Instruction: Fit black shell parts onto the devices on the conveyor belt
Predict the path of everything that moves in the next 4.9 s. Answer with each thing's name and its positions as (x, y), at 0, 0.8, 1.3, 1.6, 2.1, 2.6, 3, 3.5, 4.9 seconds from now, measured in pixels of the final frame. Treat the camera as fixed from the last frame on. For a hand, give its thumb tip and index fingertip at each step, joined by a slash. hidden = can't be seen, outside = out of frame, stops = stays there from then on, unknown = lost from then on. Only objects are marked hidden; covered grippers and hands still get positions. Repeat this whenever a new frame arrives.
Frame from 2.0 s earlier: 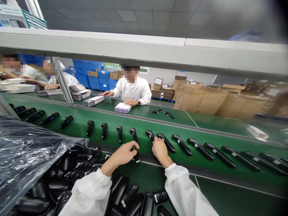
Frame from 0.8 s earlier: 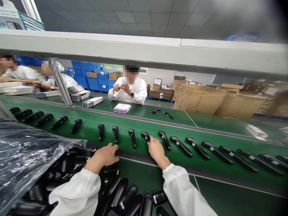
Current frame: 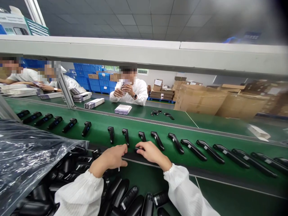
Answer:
black plastic shell: (139, 149) (190, 165) stops
black plastic shell: hidden (131, 151) (145, 142) (147, 140) (153, 140) (168, 158) stops
black plastic shell: hidden hidden hidden hidden (121, 187) (126, 175) (148, 147) (153, 142) (161, 155)
black plastic shell: hidden hidden hidden hidden hidden hidden (88, 173) (102, 161) (130, 141)
left hand: (125, 164)/(126, 156) (131, 148)/(133, 148) (120, 184)/(123, 170) (121, 177)/(128, 174) (117, 189)/(125, 179) (127, 160)/(125, 162) (103, 157)/(100, 157) (107, 155)/(105, 154) (114, 166)/(112, 162)
right hand: (138, 149)/(136, 146) (144, 141)/(142, 136) (145, 145)/(143, 140) (149, 143)/(149, 138) (145, 143)/(141, 139) (128, 166)/(124, 155) (149, 147)/(146, 143) (152, 141)/(154, 138) (134, 144)/(134, 137)

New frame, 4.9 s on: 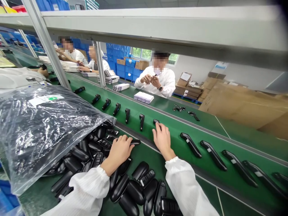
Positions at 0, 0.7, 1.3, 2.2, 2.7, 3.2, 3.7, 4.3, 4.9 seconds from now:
black plastic shell: (158, 127) (171, 137) stops
black plastic shell: (134, 142) (149, 128) (154, 128) (169, 137) stops
black plastic shell: hidden (120, 150) (115, 144) (144, 135) (151, 130) (265, 172) stops
black plastic shell: hidden hidden hidden hidden (122, 153) (134, 139) (147, 131) (157, 127) (174, 132)
black plastic shell: hidden hidden hidden hidden hidden hidden hidden (126, 150) (137, 138)
left hand: (132, 144)/(132, 140) (127, 151)/(124, 146) (128, 153)/(129, 150) (129, 151)/(131, 143) (124, 155)/(128, 147) (127, 145)/(134, 146) (128, 152)/(128, 149) (126, 152)/(128, 152) (134, 147)/(132, 140)
right hand: (153, 131)/(154, 124) (149, 131)/(147, 127) (156, 131)/(155, 126) (142, 135)/(141, 134) (155, 133)/(155, 130) (140, 130)/(136, 136) (145, 134)/(143, 130) (158, 131)/(159, 127) (137, 138)/(133, 133)

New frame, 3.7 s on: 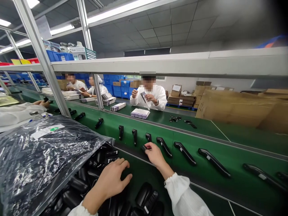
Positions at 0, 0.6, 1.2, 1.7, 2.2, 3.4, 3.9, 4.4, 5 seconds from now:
black plastic shell: (145, 148) (156, 142) (167, 145) (167, 145) (167, 145) (167, 145) (167, 145) (167, 145) hidden
black plastic shell: hidden (126, 172) (136, 157) (154, 143) (179, 151) (179, 151) (179, 151) (179, 151) hidden
black plastic shell: hidden hidden hidden (141, 175) (145, 155) (157, 144) (164, 150) stops
black plastic shell: (151, 202) (151, 202) (151, 202) (151, 202) (151, 202) (151, 202) (139, 175) (131, 162) (134, 139)
left hand: (131, 174)/(130, 171) (128, 175)/(131, 175) (135, 167)/(133, 160) (136, 182)/(143, 171) (134, 172)/(137, 170) (139, 202)/(155, 187) (132, 171)/(138, 170) (127, 161)/(128, 160) (130, 178)/(133, 173)
right hand: (146, 151)/(144, 147) (159, 146)/(159, 142) (138, 157)/(134, 153) (156, 148)/(156, 144) (136, 166)/(129, 157) (157, 149)/(157, 144) (146, 151)/(143, 148) (133, 164)/(128, 159) (141, 146)/(140, 139)

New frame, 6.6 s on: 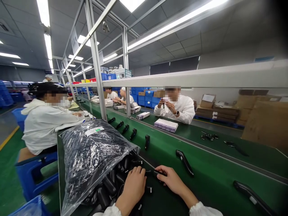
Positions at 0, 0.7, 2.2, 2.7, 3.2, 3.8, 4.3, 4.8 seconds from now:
black plastic shell: (160, 173) (159, 158) (169, 153) hidden hidden hidden hidden hidden
black plastic shell: hidden hidden (146, 176) (153, 171) (160, 171) (169, 156) (171, 156) (190, 158)
left hand: (144, 175)/(146, 174) (145, 175)/(147, 175) (145, 182)/(148, 180) (153, 175)/(154, 172) (156, 174)/(156, 174) (148, 201)/(159, 190) (150, 194)/(159, 191) (148, 164)/(148, 162)
right hand: (158, 175)/(154, 173) (158, 160)/(157, 157) (172, 160)/(171, 153) (179, 160)/(177, 152) (177, 154)/(177, 149) (167, 158)/(165, 154) (178, 164)/(175, 158) (152, 165)/(149, 161)

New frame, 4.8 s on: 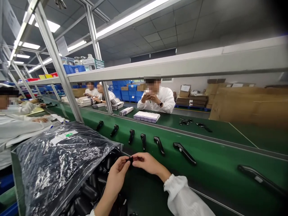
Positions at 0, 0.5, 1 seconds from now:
black plastic shell: (131, 160) (148, 147) (154, 147)
left hand: (130, 162)/(130, 159) (127, 169)/(127, 159) (131, 170)/(133, 170)
right hand: (134, 162)/(131, 158) (150, 151)/(147, 147) (158, 152)/(157, 149)

